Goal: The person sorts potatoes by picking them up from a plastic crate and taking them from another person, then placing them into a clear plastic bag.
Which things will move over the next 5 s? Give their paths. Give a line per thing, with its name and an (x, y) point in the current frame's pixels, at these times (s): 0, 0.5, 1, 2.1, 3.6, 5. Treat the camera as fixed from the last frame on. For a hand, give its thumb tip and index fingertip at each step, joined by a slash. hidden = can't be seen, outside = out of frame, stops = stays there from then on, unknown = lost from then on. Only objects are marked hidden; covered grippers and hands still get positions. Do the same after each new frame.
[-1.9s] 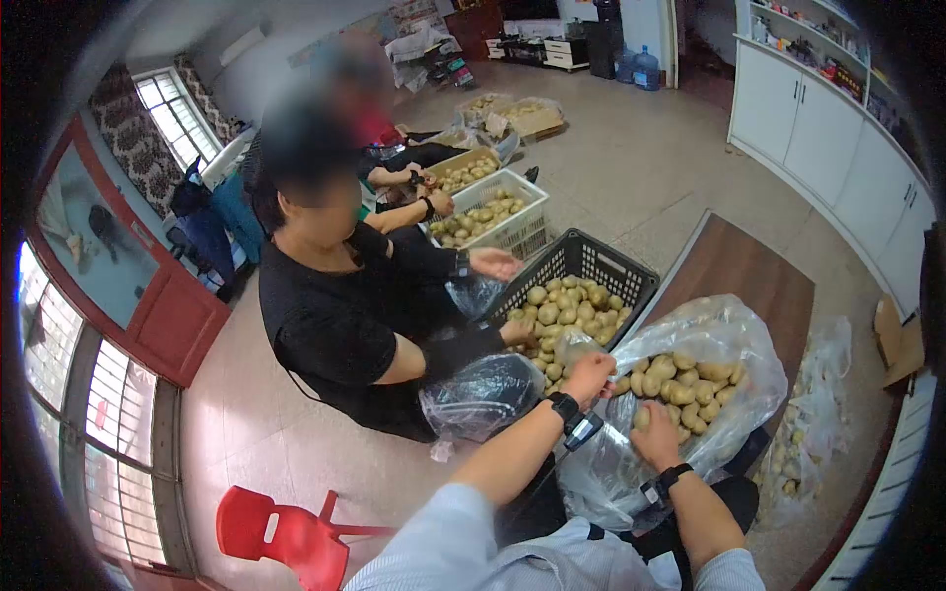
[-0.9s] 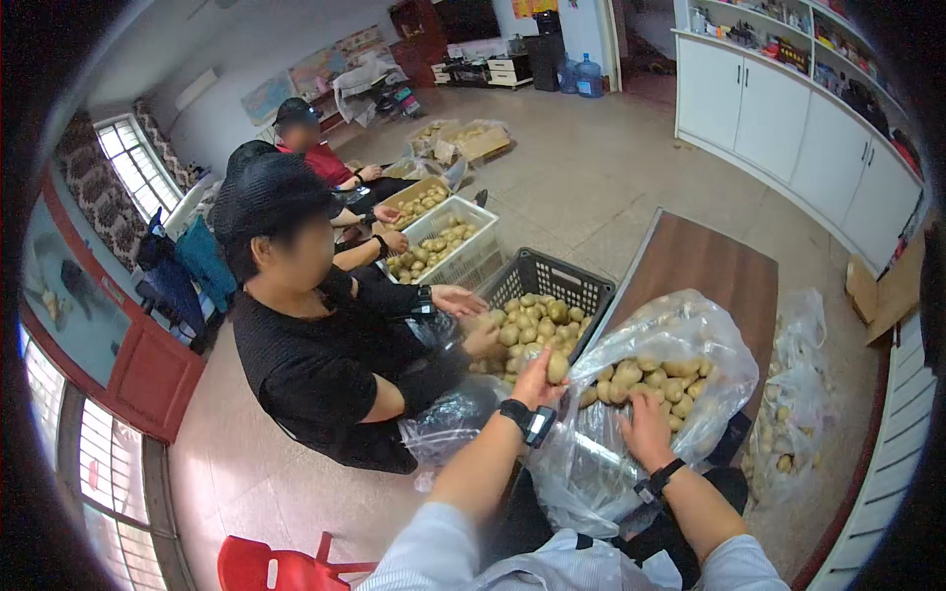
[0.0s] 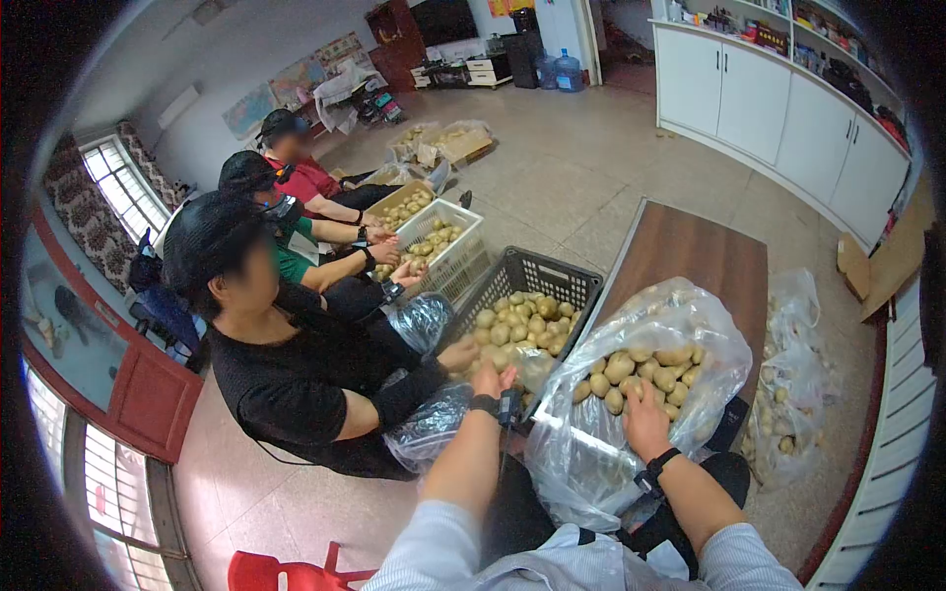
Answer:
yellow potato: hidden (632, 389) (632, 389) (619, 415) (611, 405) (504, 358)
left hand: (488, 356)/(499, 359) (515, 351)/(511, 347) (533, 352)/(526, 345) (550, 359)/(548, 357) (604, 390)/(598, 397) (493, 351)/(497, 351)
right hand: (633, 411)/(632, 390) (630, 415)/(630, 392) (629, 422)/(630, 394) (623, 429)/(616, 414) (601, 414)/(609, 394) (625, 428)/(622, 419)

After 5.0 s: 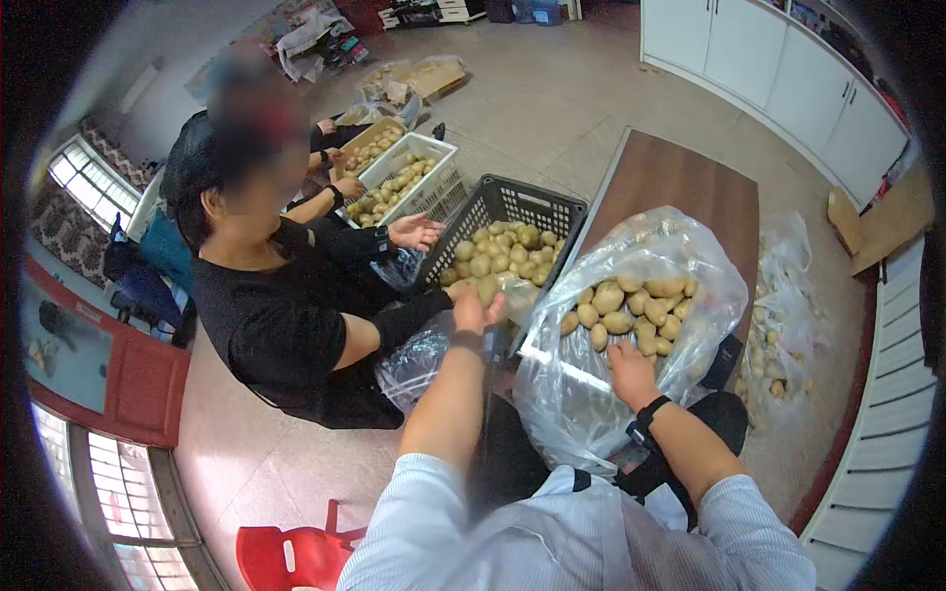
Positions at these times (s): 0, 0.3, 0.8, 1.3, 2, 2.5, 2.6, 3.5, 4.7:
yellow potato: hidden (615, 360) (613, 365) (606, 345) (549, 319) (505, 302) (499, 303) hidden hidden
long yellow potato: hidden hidden hidden hidden hidden (645, 332) (643, 331) (633, 341) (552, 289)
left hand: (474, 284)/(478, 284) (479, 288)/(479, 289) (479, 290)/(481, 291) (528, 295)/(531, 298) (550, 298)/(554, 304) (497, 289)/(503, 292) (491, 289)/(497, 292) (486, 293)/(492, 296) (539, 282)/(547, 285)
right hand: (618, 364)/(615, 353) (620, 370)/(616, 356) (613, 373)/(613, 353) (596, 356)/(605, 340) (617, 347)/(626, 327) (643, 349)/(655, 335) (645, 346)/(654, 333) (644, 341)/(651, 334) (626, 339)/(636, 321)

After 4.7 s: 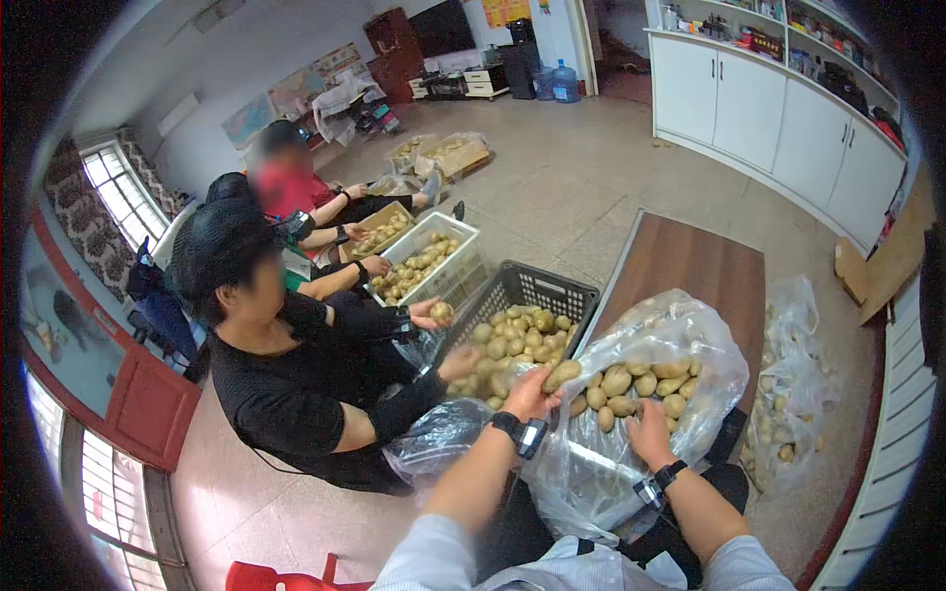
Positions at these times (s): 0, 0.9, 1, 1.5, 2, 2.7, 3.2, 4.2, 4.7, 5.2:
yellow potato: hidden hidden hidden hidden (643, 410) (629, 402) (590, 401) (517, 373) (511, 372) hidden
left hand: (549, 367)/(558, 371) (517, 375)/(513, 365) (506, 364)/(512, 361) (512, 355)/(509, 348) (547, 374)/(550, 373) (574, 385)/(576, 386) (587, 384)/(595, 394) (512, 369)/(516, 365) (508, 367)/(518, 362) (513, 362)/(509, 354)
right hand: (630, 420)/(640, 403) (634, 432)/(639, 405) (637, 430)/(642, 406) (635, 434)/(639, 412) (635, 429)/(636, 412) (628, 412)/(633, 393) (594, 403)/(594, 394) (612, 429)/(610, 411) (627, 438)/(624, 423) (622, 435)/(624, 416)

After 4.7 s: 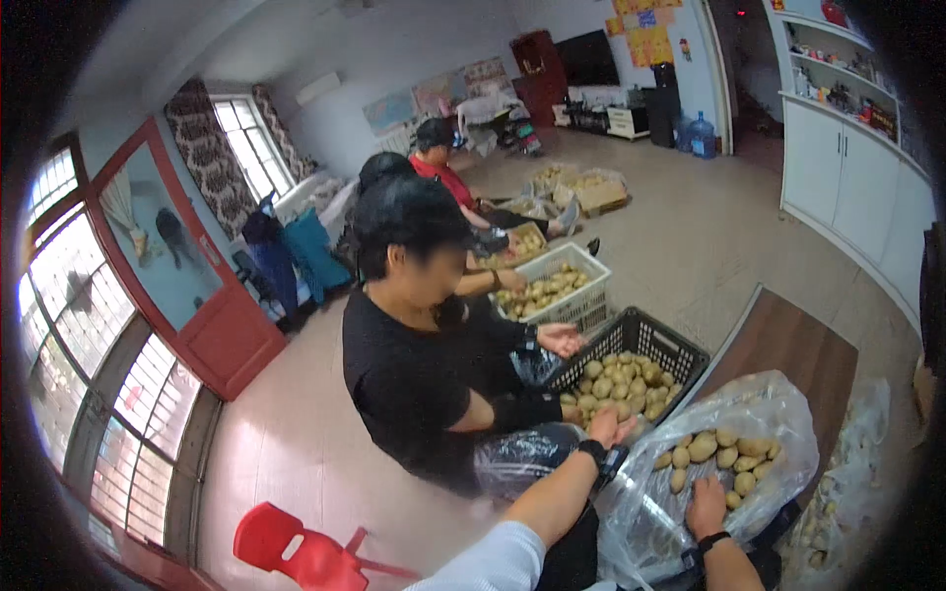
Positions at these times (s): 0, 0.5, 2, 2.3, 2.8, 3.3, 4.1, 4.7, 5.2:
yellow potato: hidden hidden hidden hidden hidden (709, 503) (676, 455) (643, 427) (615, 417)
left hand: (614, 407)/(624, 405) (621, 404)/(618, 395) (627, 410)/(630, 410) (612, 407)/(623, 407) (612, 405)/(616, 400) (627, 407)/(628, 401) (668, 434)/(668, 449) (643, 414)/(647, 419) (615, 409)/(619, 410)
right hand: (696, 502)/(698, 486) (694, 497)/(702, 479) (705, 511)/(717, 498) (705, 515)/(717, 499) (706, 513)/(712, 504) (700, 512)/(705, 505) (673, 458)/(679, 459) (716, 485)/(732, 471) (716, 502)/(731, 484)

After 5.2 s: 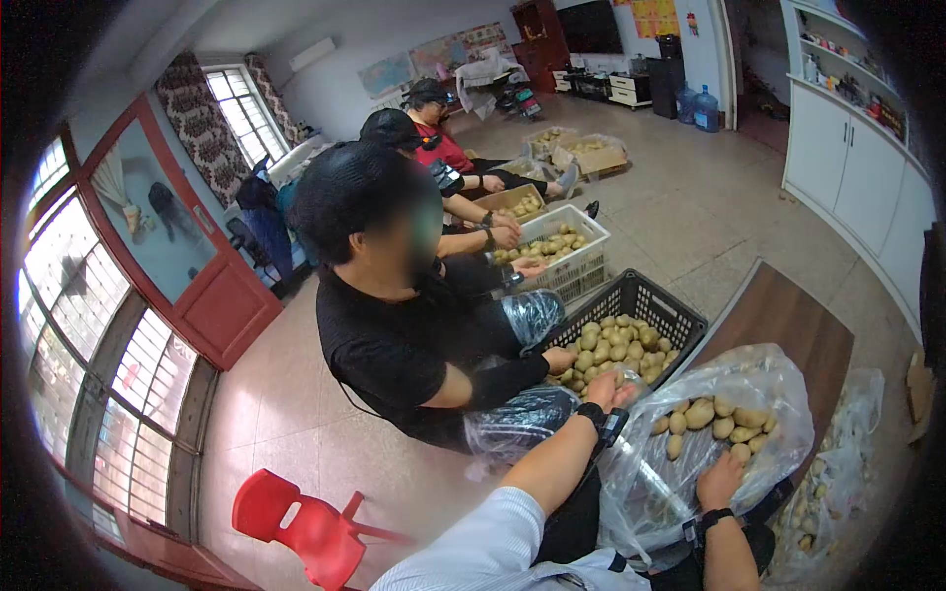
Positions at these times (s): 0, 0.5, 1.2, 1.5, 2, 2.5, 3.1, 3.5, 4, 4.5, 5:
yellow potato: hidden hidden hidden (695, 446) (674, 428) (643, 393) (615, 382) (604, 376) hidden hidden hidden
left hand: (613, 370)/(618, 371) (603, 370)/(608, 367) (624, 368)/(624, 366) (661, 391)/(662, 395) (688, 415)/(683, 429) (645, 379)/(646, 385) (618, 378)/(622, 382) (605, 372)/(606, 376) (585, 369)/(585, 369) (598, 366)/(598, 357) (616, 374)/(613, 362)
right hand: (712, 471)/(728, 454) (716, 472)/(724, 459) (708, 467)/(716, 460) (692, 447)/(699, 442) (682, 432)/(680, 427) (702, 474)/(719, 458) (713, 484)/(730, 471) (712, 482)/(715, 476) (717, 485)/(720, 479) (728, 493)/(734, 489) (722, 496)/(728, 492)

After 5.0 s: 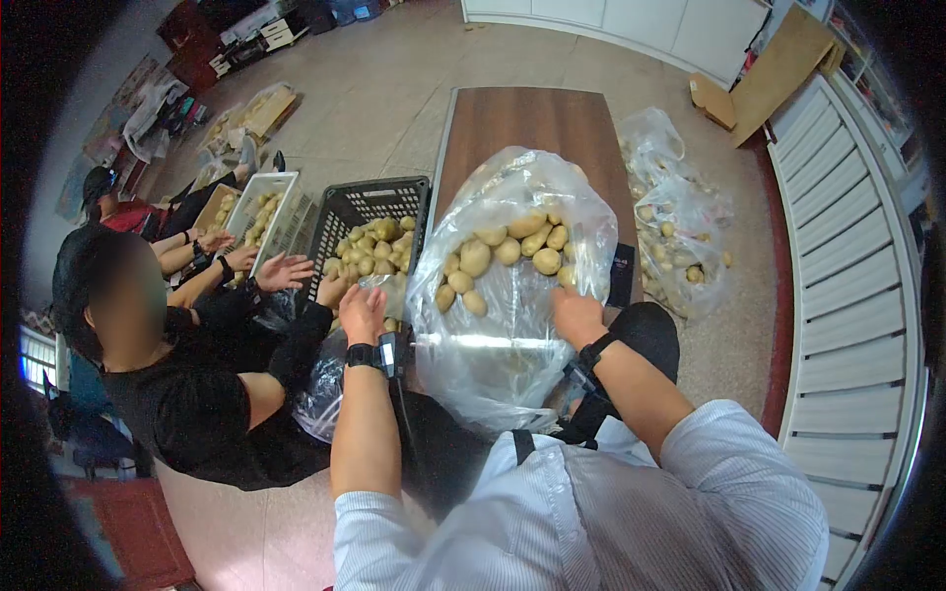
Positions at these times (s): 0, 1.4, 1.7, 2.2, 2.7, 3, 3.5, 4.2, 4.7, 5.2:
oblong yellow potato: (562, 294) (446, 301) (404, 287) (355, 299) (346, 306) (345, 307) (353, 302) hidden hidden hidden
round yellow potato: (547, 262) (547, 262) (547, 262) (544, 260) (540, 268) (535, 280) (523, 307) (476, 300) (451, 307) (385, 292)
left hand: (365, 291)/(356, 282) (439, 284)/(452, 290) (395, 279)/(404, 275) (342, 298)/(350, 294) (332, 305)/(344, 300) (340, 304)/(348, 306) (337, 302)/(349, 307) (421, 284)/(423, 285) (443, 284)/(453, 291) (371, 278)/(384, 278)
right hand: (560, 309)/(564, 301) (452, 289)/(455, 301) (488, 281)/(494, 276) (532, 281)/(537, 258) (536, 288)/(536, 261) (535, 296)/(536, 273) (529, 312)/(524, 297) (475, 306)/(475, 309) (453, 299)/(450, 304) (511, 301)/(523, 280)

